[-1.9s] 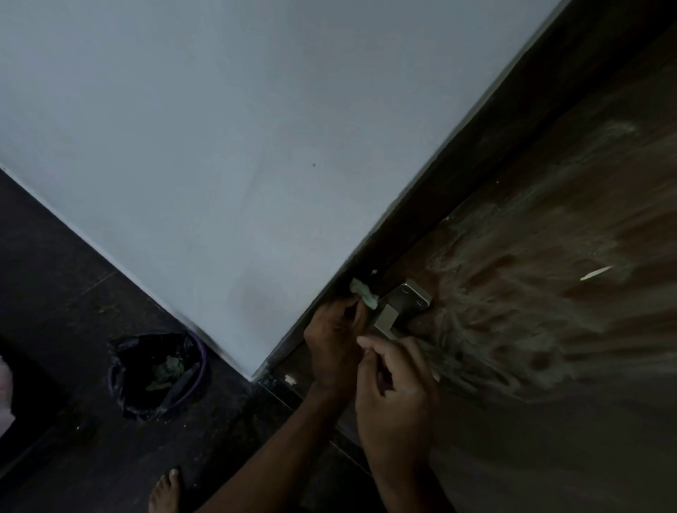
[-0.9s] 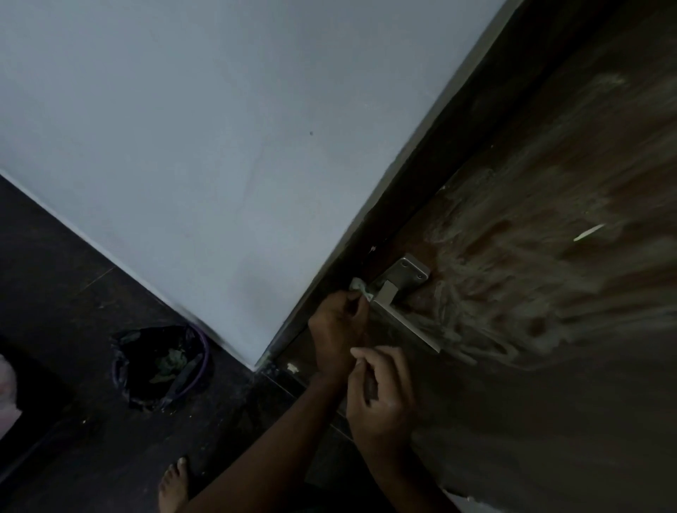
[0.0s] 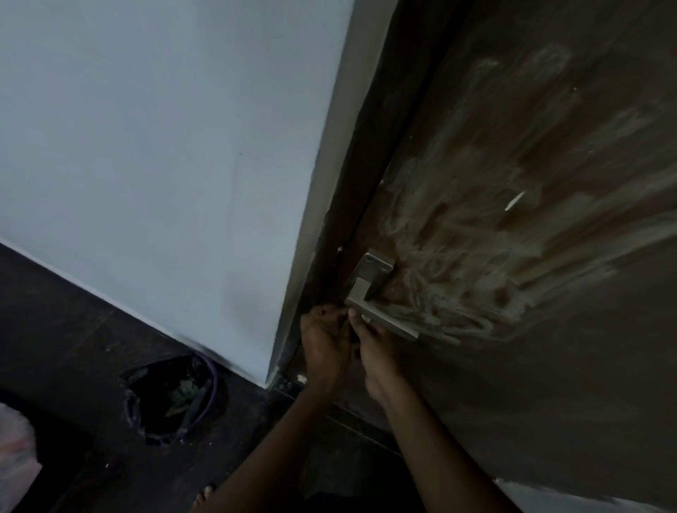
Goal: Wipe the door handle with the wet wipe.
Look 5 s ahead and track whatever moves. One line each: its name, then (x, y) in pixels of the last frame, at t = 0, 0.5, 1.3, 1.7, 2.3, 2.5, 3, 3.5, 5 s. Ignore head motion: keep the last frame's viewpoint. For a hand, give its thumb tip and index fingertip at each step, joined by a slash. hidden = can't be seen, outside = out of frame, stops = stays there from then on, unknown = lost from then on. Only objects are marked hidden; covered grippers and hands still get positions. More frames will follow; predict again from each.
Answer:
crumpled green wet wipe: (353, 298) (366, 307) (369, 314) (377, 311) (382, 309) (393, 314) (385, 323) (401, 321) (417, 330)
left hand: (347, 321)/(354, 316) (338, 309)/(344, 299) (351, 310)/(353, 305) (343, 307)/(344, 298) (343, 315)/(350, 310) (353, 323)/(358, 324) (354, 321)/(355, 330) (362, 323)/(356, 339) (357, 331)/(363, 341)
right hand: (350, 315)/(345, 315) (356, 312)/(360, 308) (362, 321)/(352, 319) (370, 316)/(377, 312) (371, 313)/(372, 310) (381, 317)/(382, 317) (374, 330)/(376, 329) (391, 325)/(392, 328) (414, 339)/(423, 332)

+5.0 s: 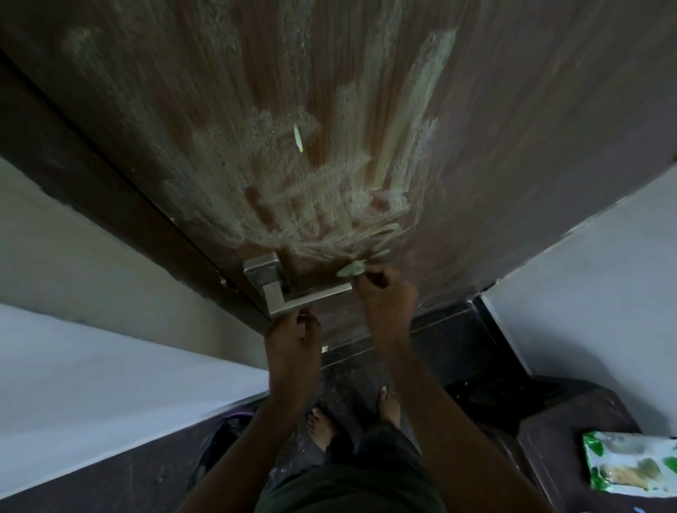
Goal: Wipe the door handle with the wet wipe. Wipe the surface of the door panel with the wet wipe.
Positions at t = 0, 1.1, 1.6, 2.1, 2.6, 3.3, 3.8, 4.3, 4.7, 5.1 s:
crumpled green wet wipe: (352, 269) (295, 299) (314, 269) (302, 260) (293, 264) (272, 249) (316, 254) (312, 259) (318, 273) (348, 260)
left hand: (309, 317)/(319, 321) (278, 347)/(272, 316) (257, 337)/(242, 302) (258, 304)/(257, 276) (251, 284)/(247, 267) (256, 307)/(255, 266) (299, 282)/(307, 266) (287, 292)/(293, 273) (310, 290)/(319, 273) (338, 284)/(348, 267)
right hand: (356, 277)/(358, 267) (293, 315)/(291, 311) (312, 279)/(312, 282) (298, 268)/(303, 275) (294, 263)/(292, 270) (288, 258)/(289, 256) (324, 257)/(320, 262) (306, 267)/(313, 264) (311, 282)/(305, 291) (335, 273)/(328, 274)

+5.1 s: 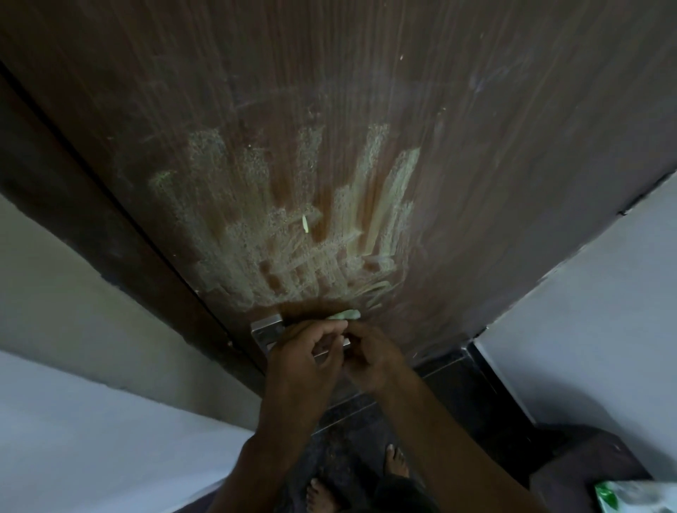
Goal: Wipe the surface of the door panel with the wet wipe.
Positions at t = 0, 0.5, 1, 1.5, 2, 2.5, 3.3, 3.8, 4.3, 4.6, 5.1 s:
crumpled green wet wipe: (345, 315) (367, 309) (372, 301) (393, 277) (392, 264) (339, 292) (315, 305) (330, 310) (305, 297) (308, 294) (369, 264)
left hand: (338, 340)/(346, 323) (338, 328)/(352, 314) (331, 325)/(342, 303) (333, 324)/(346, 305) (323, 326)/(338, 304) (318, 326)/(316, 307) (302, 316)/(298, 305) (311, 323)/(303, 307) (296, 324)/(291, 311) (295, 309)/(293, 293) (334, 309)/(339, 292)
right hand: (333, 328)/(327, 330) (364, 322)/(363, 321) (372, 309)/(373, 305) (395, 285)/(395, 281) (400, 270)/(398, 268) (347, 294)/(345, 291) (321, 314)/(321, 310) (341, 311)/(337, 311) (314, 300)/(316, 282) (310, 310)/(315, 287) (382, 279)/(378, 268)

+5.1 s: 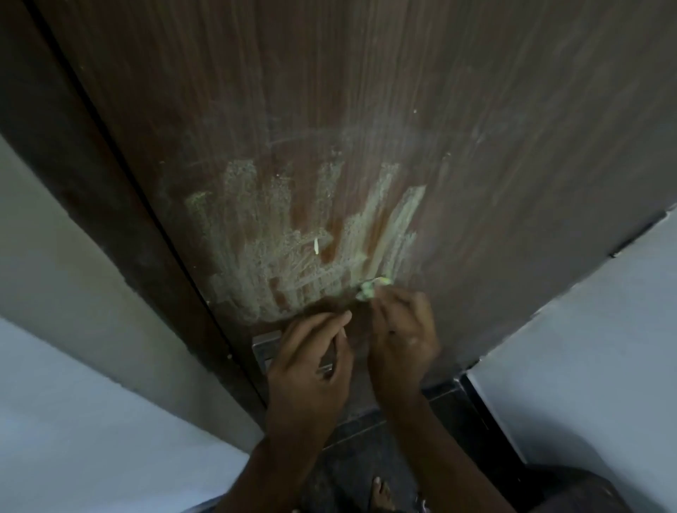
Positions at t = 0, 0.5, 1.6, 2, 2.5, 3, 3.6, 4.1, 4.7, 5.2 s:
crumpled green wet wipe: (371, 288) (361, 299) (409, 272) (413, 233) (429, 164) (400, 216) (360, 284) (340, 272) (338, 287) (339, 299)
left hand: (337, 329)/(341, 313) (346, 313)/(349, 303) (367, 317)/(362, 302) (364, 307)/(361, 292) (364, 309)/(365, 288) (347, 325)/(348, 303) (324, 322)/(328, 302) (298, 327)/(306, 307) (290, 336)/(299, 318) (280, 334)/(283, 309)
right hand: (382, 303)/(380, 292) (366, 310)/(366, 310) (419, 278)/(418, 268) (424, 239)/(425, 226) (439, 184)/(445, 157) (406, 235)/(399, 215) (369, 298)/(358, 279) (341, 291)/(329, 294) (349, 297)/(332, 285) (342, 323)/(327, 308)

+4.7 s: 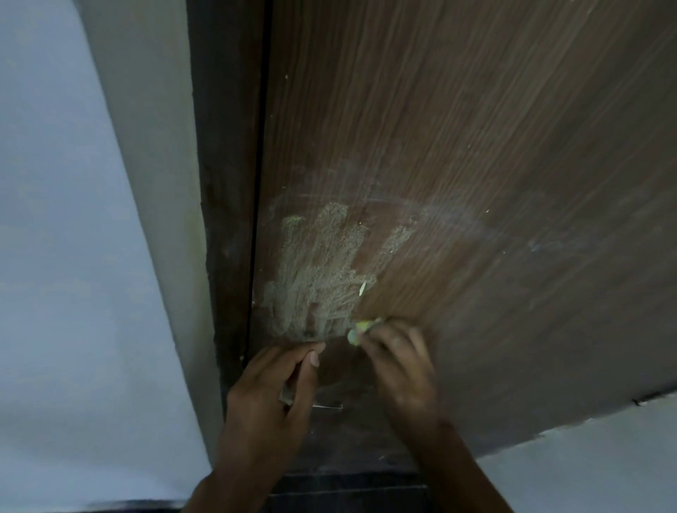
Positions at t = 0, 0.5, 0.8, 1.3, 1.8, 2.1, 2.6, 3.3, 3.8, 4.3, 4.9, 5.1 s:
crumpled green wet wipe: (362, 330) (360, 341) (367, 286) (337, 308) (343, 338) (335, 346) (309, 332) (285, 328) (268, 289) (288, 283) (297, 337) (317, 332)
left hand: (311, 358)/(321, 345) (302, 353)/(311, 331) (299, 349)/(304, 322) (279, 351)/(292, 332) (276, 360)/(285, 340) (273, 361)/(283, 338) (270, 364)/(280, 340) (273, 367)/(235, 319) (271, 370)/(220, 321) (268, 378)/(241, 328) (271, 371)/(249, 327) (271, 372)/(249, 326)
right hand: (368, 342)/(358, 326) (355, 364)/(345, 346) (370, 301)/(365, 283) (332, 329)/(322, 315) (346, 361)/(337, 338) (335, 379)/(318, 356) (321, 355)/(303, 334) (292, 351)/(286, 341) (278, 313)/(270, 293) (295, 306)/(286, 286) (309, 356)/(292, 338) (324, 354)/(307, 333)

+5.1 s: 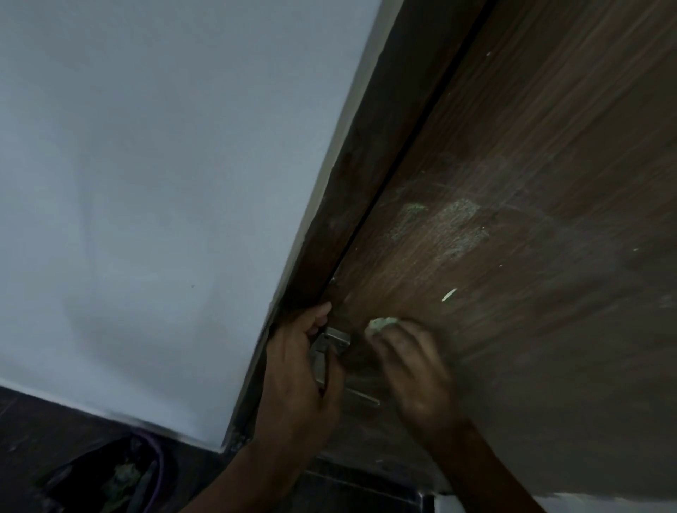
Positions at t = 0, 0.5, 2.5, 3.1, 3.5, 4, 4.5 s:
crumpled green wet wipe: (380, 325) (380, 308) (594, 284) (406, 315) (424, 331) (485, 355) (465, 361)
left hand: (331, 351)/(324, 301) (343, 340)/(355, 311) (398, 340)/(402, 299) (374, 342)/(380, 304) (376, 351)/(386, 317) (365, 354)/(375, 324) (331, 373)/(351, 338)
right hand: (382, 348)/(369, 323) (381, 335)/(369, 312) (579, 296)/(593, 278) (396, 330)/(398, 311) (419, 342)/(409, 327) (483, 366)/(481, 351) (463, 372)/(468, 362)

